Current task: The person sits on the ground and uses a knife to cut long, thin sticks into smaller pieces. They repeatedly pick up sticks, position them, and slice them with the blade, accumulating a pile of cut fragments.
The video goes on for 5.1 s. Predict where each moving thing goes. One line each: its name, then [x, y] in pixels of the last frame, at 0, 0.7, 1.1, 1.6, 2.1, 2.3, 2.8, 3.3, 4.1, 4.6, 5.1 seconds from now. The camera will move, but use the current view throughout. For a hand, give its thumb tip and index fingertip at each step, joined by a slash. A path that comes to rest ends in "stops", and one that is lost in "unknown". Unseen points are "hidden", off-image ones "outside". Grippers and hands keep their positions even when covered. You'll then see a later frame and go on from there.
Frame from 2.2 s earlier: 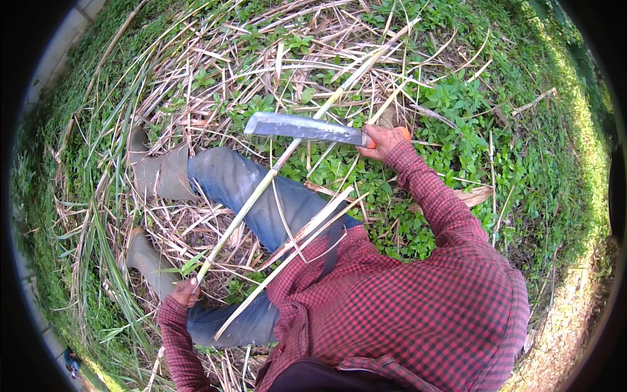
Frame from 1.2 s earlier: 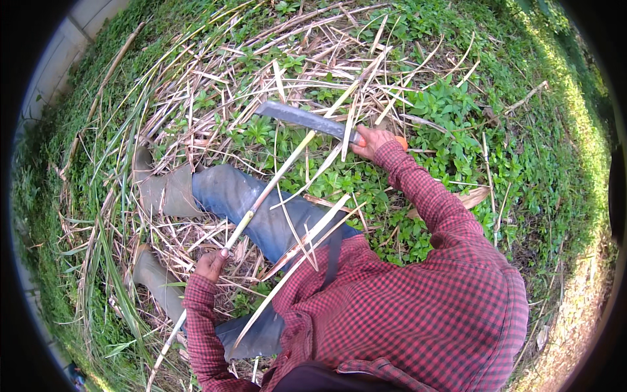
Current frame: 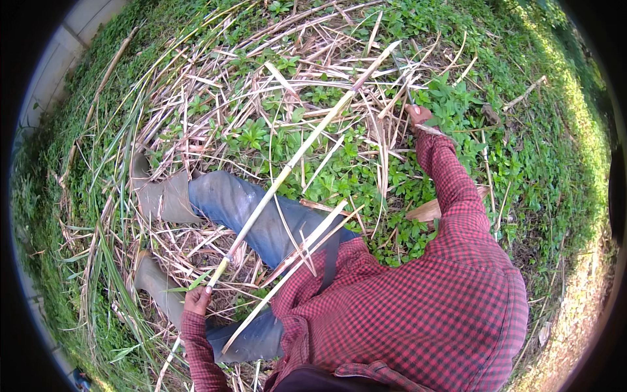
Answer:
machete with orange handle: [406, 86] [324, 140] [319, 142] [304, 133] [377, 68] [347, 99] [402, 67] [410, 38] [289, 154] [323, 98] [337, 84]
long cane stalk with leafy top: [269, 194] [257, 188] [244, 189] [244, 205] [248, 203] [246, 204] [244, 189] [249, 186] [229, 204] [234, 187] [240, 181]
left hand: [208, 287]/[208, 298] [210, 275]/[208, 277] [211, 262]/[201, 258] [218, 259]/[208, 255] [221, 256]/[213, 256] [219, 259]/[222, 268] [200, 279]/[193, 281] [204, 282]/[197, 286] [201, 265]/[201, 276] [195, 267]/[197, 285] [195, 272]/[198, 288]
right hand: [405, 106]/[407, 112] [361, 162]/[364, 148] [362, 158]/[361, 142] [349, 159]/[347, 140] [402, 98]/[406, 86] [388, 116]/[386, 101] [405, 93]/[416, 85] [412, 47]/[415, 42] [335, 166]/[331, 149] [361, 121]/[363, 105] [371, 104]/[373, 89]

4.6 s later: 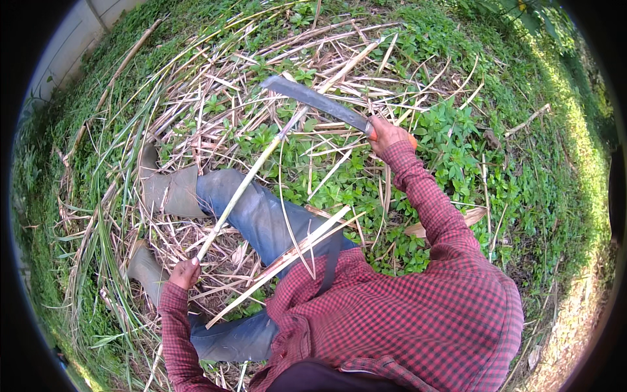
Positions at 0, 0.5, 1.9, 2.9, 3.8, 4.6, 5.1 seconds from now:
machete with orange handle: [338, 111] [352, 99] [335, 70] [346, 76] [289, 133] [345, 91] [366, 80]
long cane stalk with leafy top: [243, 186] [249, 181] [219, 230] [167, 202] [214, 192] [234, 185] [248, 197]
left hand: [195, 259]/[194, 277] [194, 264]/[194, 280] [166, 366]/[169, 362] [154, 229]/[159, 219] [184, 248]/[175, 242] [183, 276]/[174, 269] [198, 293]/[179, 285]
right hand: [372, 137]/[374, 122] [382, 122]/[385, 107] [350, 45]/[341, 56] [331, 102]/[338, 101] [309, 162]/[324, 147] [353, 115]/[366, 108] [371, 103]/[386, 101]

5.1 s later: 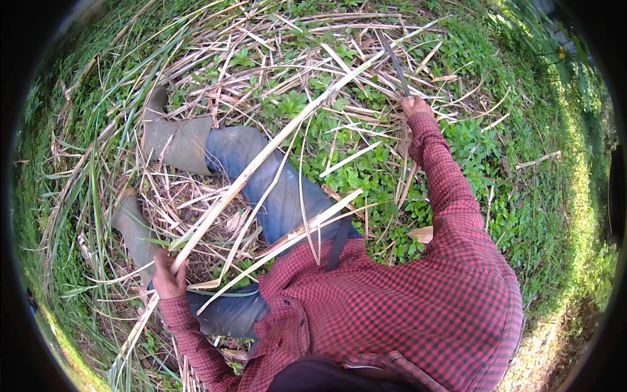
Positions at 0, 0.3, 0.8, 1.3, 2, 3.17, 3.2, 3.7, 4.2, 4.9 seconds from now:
machete with orange handle: [400, 75] [304, 146] [355, 102] [371, 96] [342, 116] [383, 77] [386, 73] [343, 89] [348, 86] [388, 10]
long cane stalk with leafy top: [255, 165] [255, 161] [264, 145] [264, 157] [273, 173] [256, 163] [254, 165] [235, 181] [278, 165] [252, 121]
left hand: [182, 260]/[164, 248] [201, 234]/[191, 229] [197, 222]/[190, 242] [196, 248]/[195, 266] [220, 248]/[212, 247] [211, 221]/[201, 213] [210, 222]/[199, 212] [179, 261]/[172, 263] [194, 276]/[186, 277] [190, 226]/[181, 234]
right hand: [400, 99]/[414, 101] [332, 171]/[343, 154] [363, 138]/[375, 131] [384, 123]/[395, 118] [363, 152]/[376, 141] [387, 102]/[399, 101] [387, 97]/[400, 98] [355, 118]/[370, 110] [333, 108]/[335, 103] [364, 29]/[370, 26]

